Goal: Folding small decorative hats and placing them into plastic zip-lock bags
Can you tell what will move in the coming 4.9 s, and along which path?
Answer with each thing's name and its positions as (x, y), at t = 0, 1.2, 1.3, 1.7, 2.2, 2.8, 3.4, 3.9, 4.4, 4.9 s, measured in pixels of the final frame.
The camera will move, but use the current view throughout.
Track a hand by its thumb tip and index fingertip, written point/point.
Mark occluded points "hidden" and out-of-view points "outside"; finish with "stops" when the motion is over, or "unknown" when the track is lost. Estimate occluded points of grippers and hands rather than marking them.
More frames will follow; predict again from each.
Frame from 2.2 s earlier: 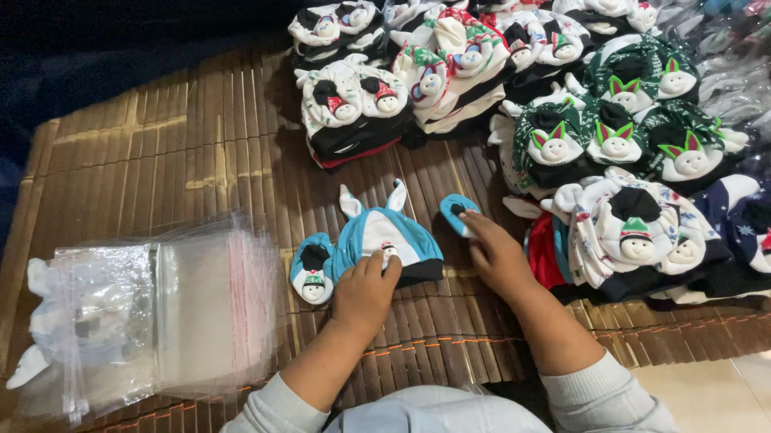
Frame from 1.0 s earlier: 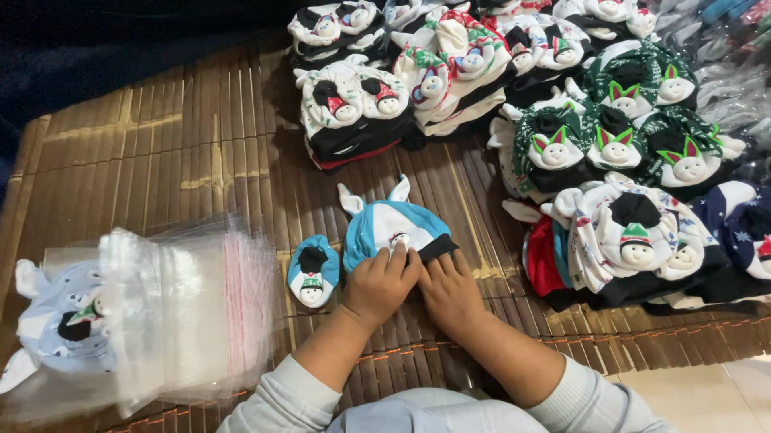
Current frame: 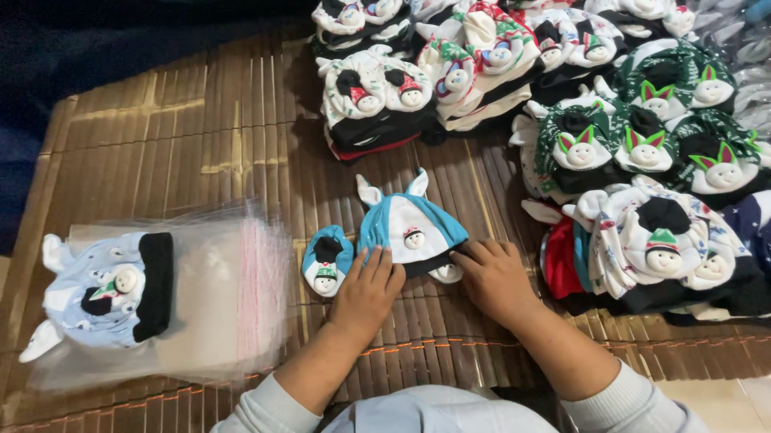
turquoise and white eared hat: (411, 233) (407, 231) (407, 231) (407, 231) (409, 226) (414, 221) (412, 217) (402, 221) stops
turquoise baby bootie: (326, 261) (428, 217) (459, 215) (440, 241) (457, 227) (398, 241) (395, 249) (380, 264) (392, 283) (392, 283)
left hand: (396, 272)/(398, 263) (399, 278)/(399, 266) (395, 276)/(397, 266) (374, 264)/(376, 261) (382, 260)/(376, 251) (371, 234)/(369, 225) (372, 232)/(368, 223) (364, 245)/(370, 245) (365, 264)/(356, 242) (359, 268)/(352, 249)
right hand: (464, 267)/(454, 256) (455, 234)/(443, 204) (481, 239)/(472, 203) (447, 272)/(435, 243) (466, 254)/(460, 226) (391, 275)/(377, 250) (400, 280)/(393, 246) (385, 281)/(383, 265) (434, 272)/(430, 256) (449, 268)/(449, 251)

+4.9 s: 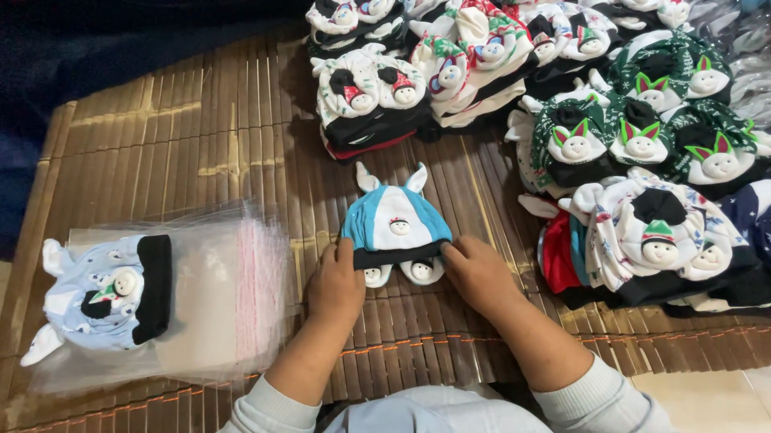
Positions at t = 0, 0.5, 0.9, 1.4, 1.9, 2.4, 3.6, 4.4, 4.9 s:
turquoise and white eared hat: (395, 225) (399, 226) (398, 227) (400, 228) (402, 238) (397, 228) (404, 238) (398, 236) (397, 237)
left hand: (355, 268)/(347, 250) (354, 260)/(357, 261) (357, 273)/(353, 247) (359, 274)/(359, 270) (355, 285)/(360, 274) (394, 241)/(393, 209) (393, 254)/(381, 218) (395, 256)/(391, 238) (392, 258)/(389, 240)
right hand: (445, 266)/(444, 249) (454, 264)/(449, 254) (443, 274)/(442, 249) (455, 266)/(451, 255) (454, 282)/(452, 270) (411, 248)/(401, 226) (439, 239)/(451, 237) (444, 242)/(451, 240) (444, 251)/(452, 257)

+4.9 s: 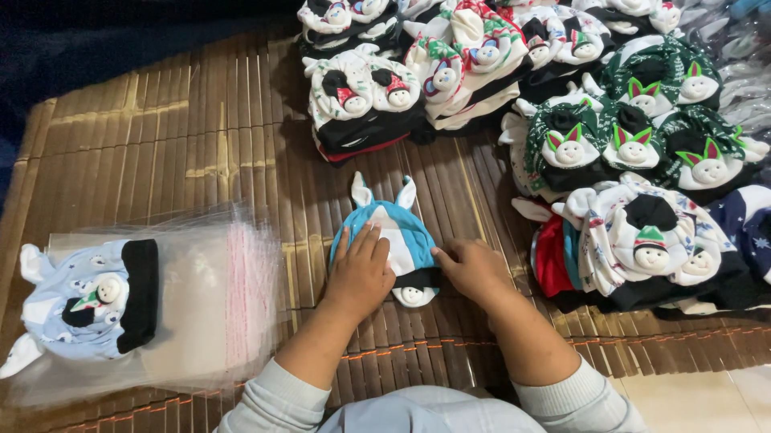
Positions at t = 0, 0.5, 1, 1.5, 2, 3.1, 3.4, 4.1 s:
left hand: (387, 261)/(385, 243) (392, 259)/(385, 243) (406, 258)/(397, 228) (390, 268)/(370, 220) (380, 273)/(364, 233) (379, 299)/(371, 264) (394, 296)/(387, 267) (231, 328)/(191, 321)
right hand: (440, 254)/(447, 260) (422, 251)/(434, 253) (434, 244)/(450, 235) (395, 257)/(391, 225) (417, 275)/(411, 234) (450, 254)/(459, 245) (449, 248)/(458, 234) (384, 255)/(380, 249)

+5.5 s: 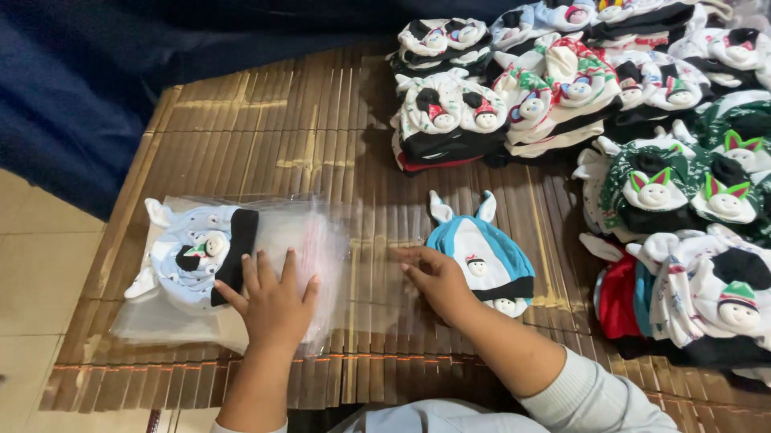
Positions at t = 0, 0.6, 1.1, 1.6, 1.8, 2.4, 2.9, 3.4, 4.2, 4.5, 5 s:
turquoise and white eared hat: (481, 259) (472, 260) (473, 258) (495, 266) (496, 265) (486, 260) (479, 244) (482, 246) (481, 248) (492, 243) (535, 273)
turquoise baby bootie: (510, 307) (510, 307) (510, 307) (561, 300) (567, 301) hidden hidden hidden hidden hidden hidden
turquoise baby bootie: (456, 307) (456, 307) (456, 307) (503, 315) (507, 315) (509, 314) hidden hidden hidden hidden hidden
clear plastic bag: (247, 277) (285, 259) (330, 257) (357, 263) (368, 263) (387, 259) (387, 259) (387, 259) (391, 261) (397, 248) (397, 232)
left hand: (313, 281)/(290, 253) (343, 264)/(342, 236) (378, 270)/(386, 239) (377, 283)/(399, 264) (410, 277)/(407, 257) (451, 289)/(474, 267) (463, 284)/(472, 270) (470, 285)/(475, 262) (391, 327)/(398, 299) (409, 310)/(412, 287) (421, 277)/(428, 258)
right hand: (396, 270)/(394, 256) (507, 255)/(535, 251) (498, 270)/(527, 259) (526, 268)/(540, 245) (521, 265)/(543, 244) (497, 266)/(529, 249) (480, 277)/(490, 250) (482, 290)/(479, 261) (490, 296)/(489, 257) (510, 287)/(519, 247) (568, 321)/(570, 271)

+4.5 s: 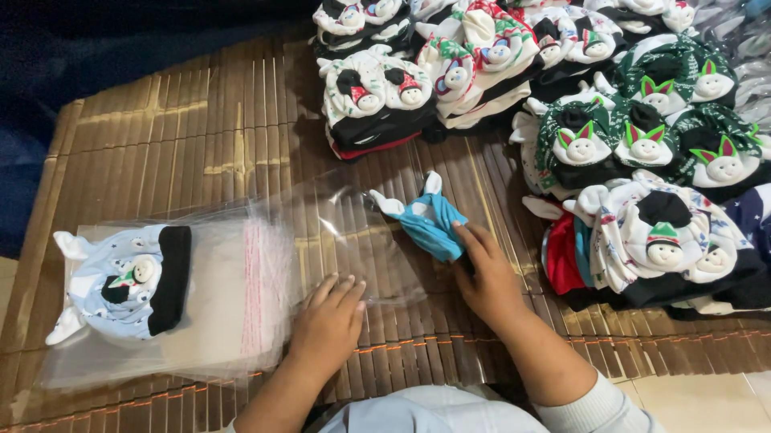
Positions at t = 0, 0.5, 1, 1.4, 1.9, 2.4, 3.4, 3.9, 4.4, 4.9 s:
turquoise and white eared hat: (431, 226) (470, 251) (435, 300) (432, 305) (443, 253) (440, 260) (398, 241) (385, 239) (395, 243) (384, 239)
clear plastic bag: (337, 247) (336, 229) (333, 216) (342, 219) (343, 218) (343, 218) (396, 243) (386, 244) stops
left hand: (360, 306)/(361, 282) (369, 271)/(374, 250) (367, 247)/(374, 230) (377, 257)/(383, 233) (376, 275)/(380, 239) (368, 265)/(370, 252) (451, 299)/(457, 259) (441, 301)/(445, 264) (440, 306)/(448, 267) (450, 314)/(464, 282)
right hand: (456, 266)/(457, 226) (507, 292)/(500, 243) (470, 316)/(455, 280) (465, 314)/(446, 279) (462, 272)/(471, 235) (457, 281)/(466, 244) (429, 283)/(437, 244) (408, 276)/(420, 226) (429, 312)/(418, 269) (397, 288)/(382, 253)

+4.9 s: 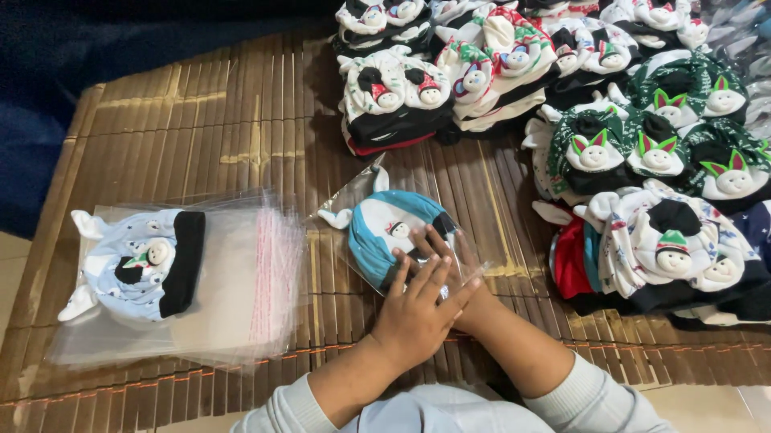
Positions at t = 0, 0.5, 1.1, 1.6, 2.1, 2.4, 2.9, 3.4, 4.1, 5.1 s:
turquoise and white eared hat: (395, 233) (390, 231) (384, 219) (388, 225) (387, 228) (386, 226) (395, 230) (391, 222) stops
turquoise baby bootie: hidden hidden hidden (424, 254) (424, 253) (421, 252) (423, 269) stops
clear plastic bag: (399, 235) (396, 235) (397, 234) (404, 255) (400, 254) (397, 253) (401, 269) stops
left hand: (459, 309)/(475, 278) (457, 312)/(474, 280) (452, 311)/(469, 281) (394, 303)/(398, 261) (338, 264)/(317, 230) (337, 261)/(322, 226) (340, 245)/(326, 214) (392, 233)/(380, 194) (391, 237)/(381, 197) (331, 285)/(319, 265)
right hand: (407, 282)/(394, 246) (403, 272)/(385, 249) (400, 281)/(388, 244) (484, 274)/(469, 268) (462, 253)/(463, 252) (459, 255)/(460, 257) (463, 253)/(477, 253) (397, 228)/(396, 193) (395, 230)/(395, 193) (465, 272)/(464, 270)

